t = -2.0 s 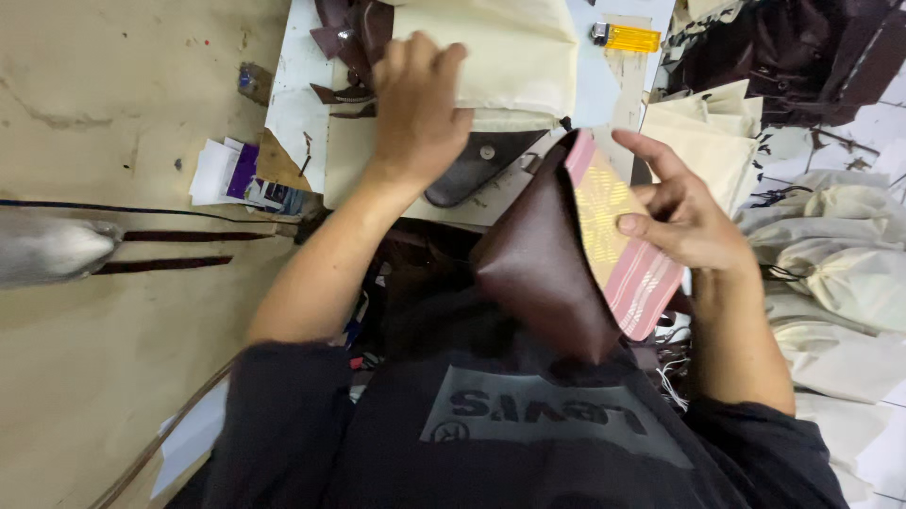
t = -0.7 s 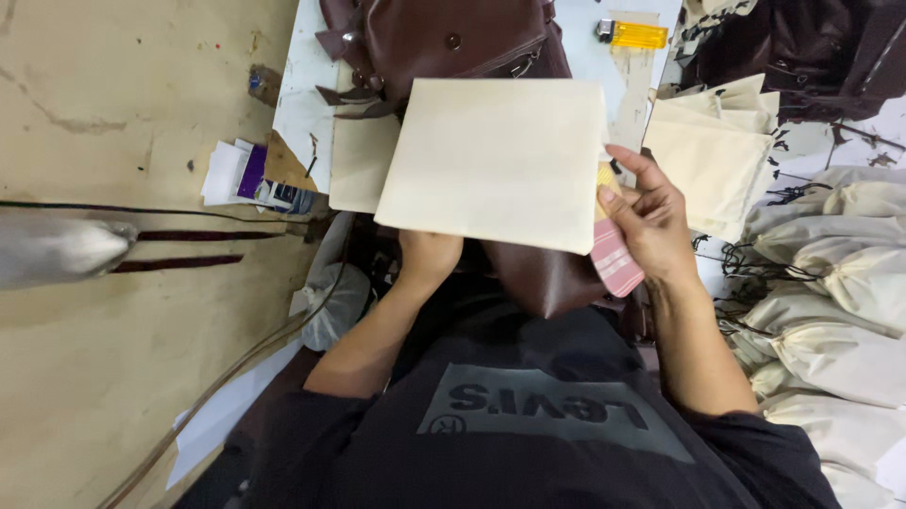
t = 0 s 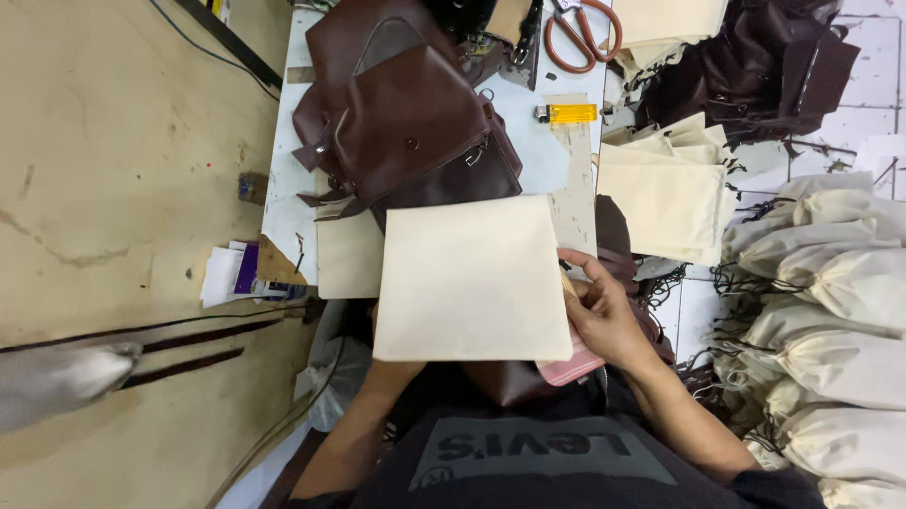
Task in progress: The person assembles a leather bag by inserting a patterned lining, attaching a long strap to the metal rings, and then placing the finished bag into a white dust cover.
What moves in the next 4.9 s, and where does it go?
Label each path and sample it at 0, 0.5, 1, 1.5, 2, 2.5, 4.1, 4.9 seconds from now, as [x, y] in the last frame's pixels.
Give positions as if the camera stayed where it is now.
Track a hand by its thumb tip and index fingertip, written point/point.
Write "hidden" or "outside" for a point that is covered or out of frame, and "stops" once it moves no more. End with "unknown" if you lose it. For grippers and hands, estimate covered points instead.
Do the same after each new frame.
brown leather bag with pink and yellow patterned flap: [531, 375] [528, 371] [535, 370] [539, 396] [518, 357] [516, 329] [651, 156] hidden
cream drawstring dust cover: [471, 283] [461, 285] [466, 289] [486, 324] [470, 251] [453, 218] [477, 177] [509, 229]
left hand: [431, 285]/[428, 276] [445, 311]/[444, 302] [444, 314]/[447, 307] [435, 319]/[439, 315] [420, 332]/[424, 331] [401, 301]/[406, 308] [368, 260]/[364, 288] [299, 162]/[283, 179]
right hand: [557, 296]/[557, 255] [542, 290]/[544, 251] [557, 273]/[559, 262] [567, 295]/[568, 290] [561, 288]/[562, 294] [594, 272]/[594, 277] [892, 139]/[904, 147] [757, 99]/[743, 134]

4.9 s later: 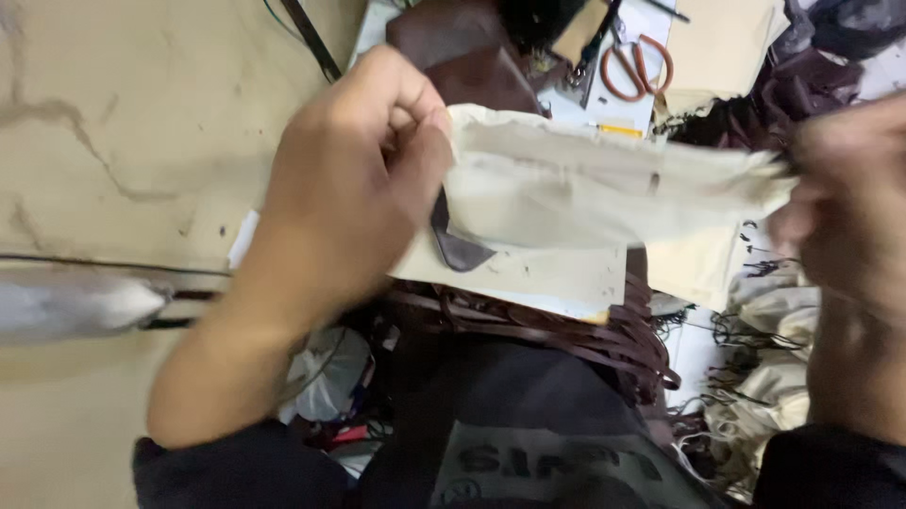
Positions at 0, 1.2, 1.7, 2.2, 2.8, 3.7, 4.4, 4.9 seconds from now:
cream drawstring dust cover: [595, 184] [639, 242] [786, 356] [851, 406] hidden hidden hidden hidden
left hand: [435, 87]/[418, 101] [684, 183]/[657, 172] [723, 244]/[733, 180] [578, 268]/[587, 243] [565, 267]/[573, 253] [509, 327]/[524, 294] [450, 316]/[451, 297] [411, 230]/[401, 221]
right hand: [828, 96]/[806, 130] [665, 279]/[746, 98] unknown

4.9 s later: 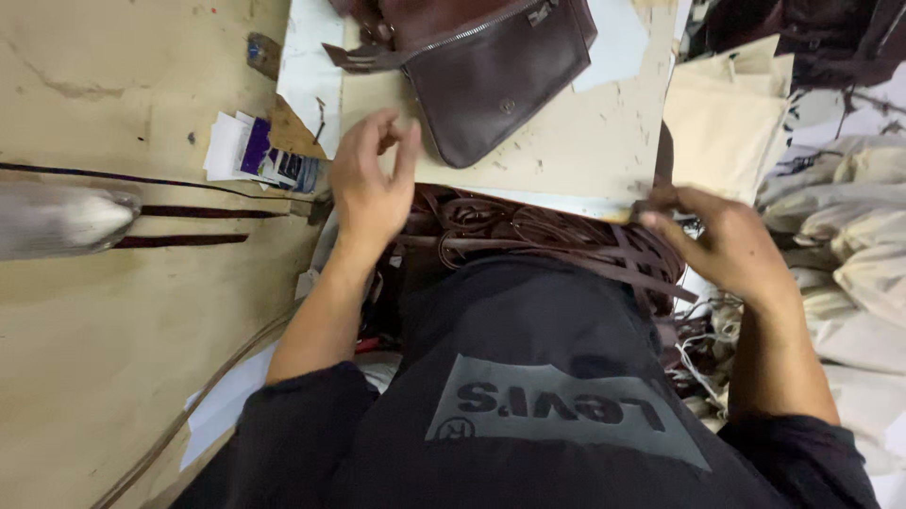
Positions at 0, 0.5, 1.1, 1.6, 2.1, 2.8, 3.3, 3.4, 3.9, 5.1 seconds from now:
brown leather zipper bag with open dark flap: [488, 57] [482, 61] [486, 42] [528, 11] [530, 53] [516, 63] [515, 13] [522, 18] [592, 41] outside
left hand: [420, 134]/[408, 126] [465, 164]/[467, 164] [433, 10]/outside [458, 107]/[422, 32] outside/[454, 26] [484, 3]/[477, 24] outside outside [572, 54]/outside [501, 29]/outside
right hand: [644, 223]/[648, 198] [475, 99]/[471, 14] [541, 92]/[538, 82] [603, 22]/[602, 22] outside/[603, 26] [547, 21]/[528, 12] [568, 74]/[577, 16] [556, 60]/[577, 31] outside outside

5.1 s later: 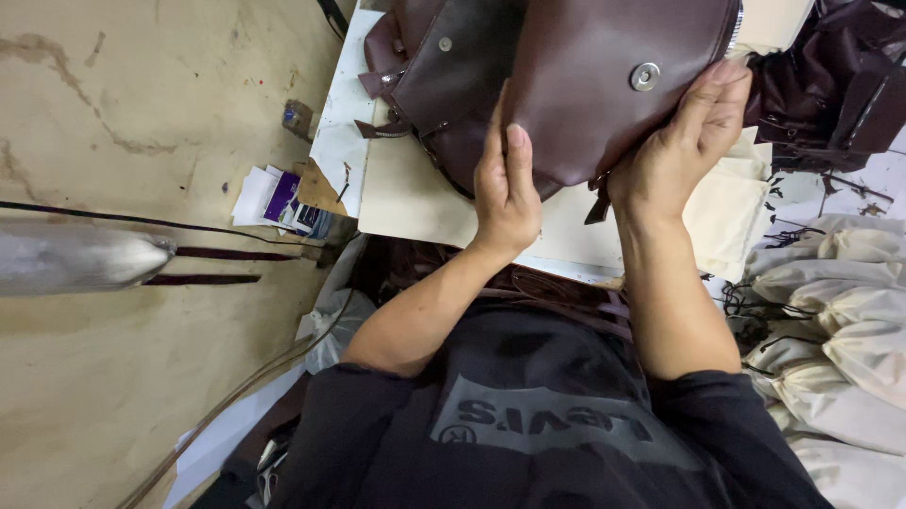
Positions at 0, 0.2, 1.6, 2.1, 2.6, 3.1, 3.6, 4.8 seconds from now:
brown leather zipper bag with open dark flap: [616, 78] [607, 83] [534, 128] [513, 131] [526, 139] [557, 162] [521, 163] [498, 216]
left hand: [513, 133]/[507, 87] [497, 152]/[495, 95] [465, 74]/[477, 83] [451, 85]/[469, 88] [457, 94]/[480, 88] [490, 115]/[509, 95] [467, 97]/[478, 72] [496, 129]/[491, 130]
right hand: [728, 72]/[708, 46] [724, 73]/[698, 78] [460, 248]/[469, 181] [478, 243]/[483, 179] [590, 154]/[656, 75] [626, 132]/[669, 95] [631, 147]/[628, 155] [529, 213]/[511, 189]

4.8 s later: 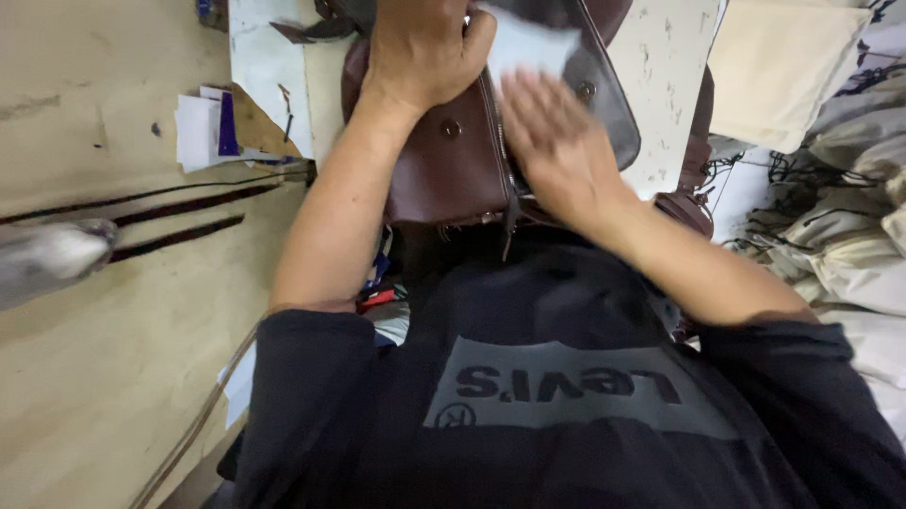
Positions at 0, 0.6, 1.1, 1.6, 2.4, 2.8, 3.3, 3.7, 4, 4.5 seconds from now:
brown leather zipper bag with open dark flap: [488, 148] [495, 147] [498, 133] [500, 79] [477, 54] [473, 62] [482, 61] [480, 69] [473, 74] [468, 74]
pale blue wiping cloth: [531, 49] [487, 43] [551, 15] [713, 20] outside stops
yellow lighter: outside outside outside outside outside [781, 11] [706, 77] [706, 52] [735, 44] [709, 64]
left hand: [474, 18]/[466, 22] [461, 23]/[452, 24] [468, 31]/outside [414, 1]/outside [432, 48]/outside [650, 27]/[638, 11] [645, 46]/[660, 30] [645, 54]/[656, 44] [642, 41]/[652, 34] [640, 44]/[650, 34]
right hand: [528, 143]/[501, 112] [520, 81]/[485, 47] [570, 79]/[540, 28] [763, 69]/[735, 11] outside [753, 9]/outside [765, 33]/[659, 75] [760, 22]/[676, 36] [789, 28]/[698, 13] [753, 12]/[668, 78]

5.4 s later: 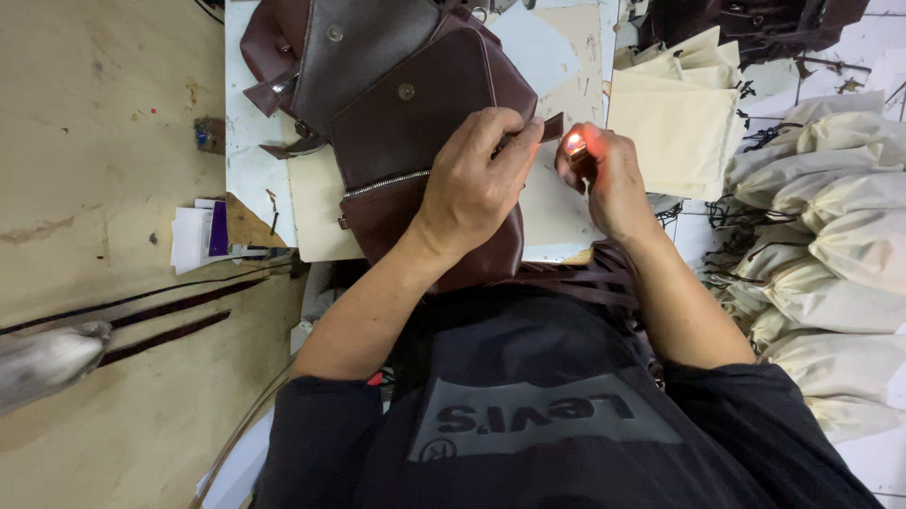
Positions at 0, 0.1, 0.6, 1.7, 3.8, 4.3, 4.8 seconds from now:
brown leather zipper bag with open dark flap: [418, 163] [416, 160] [419, 164] [429, 188] stops
yellow lighter: [580, 156] [572, 159] [592, 116] [665, 154] hidden [600, 146] [600, 146]
long brown leather strap: hidden hidden hidden hidden [346, 179] [661, 36] outside
left hand: [533, 133]/[539, 125] [533, 133]/[539, 125] [545, 145]/[543, 133] [440, 256]/[408, 286] [90, 25]/[15, 16] [588, 144]/[609, 30] outside
right hand: [586, 127]/[561, 163] [579, 132]/[557, 168] [606, 91]/[591, 134] [668, 128]/[663, 151] [530, 93]/[520, 86] outside outside

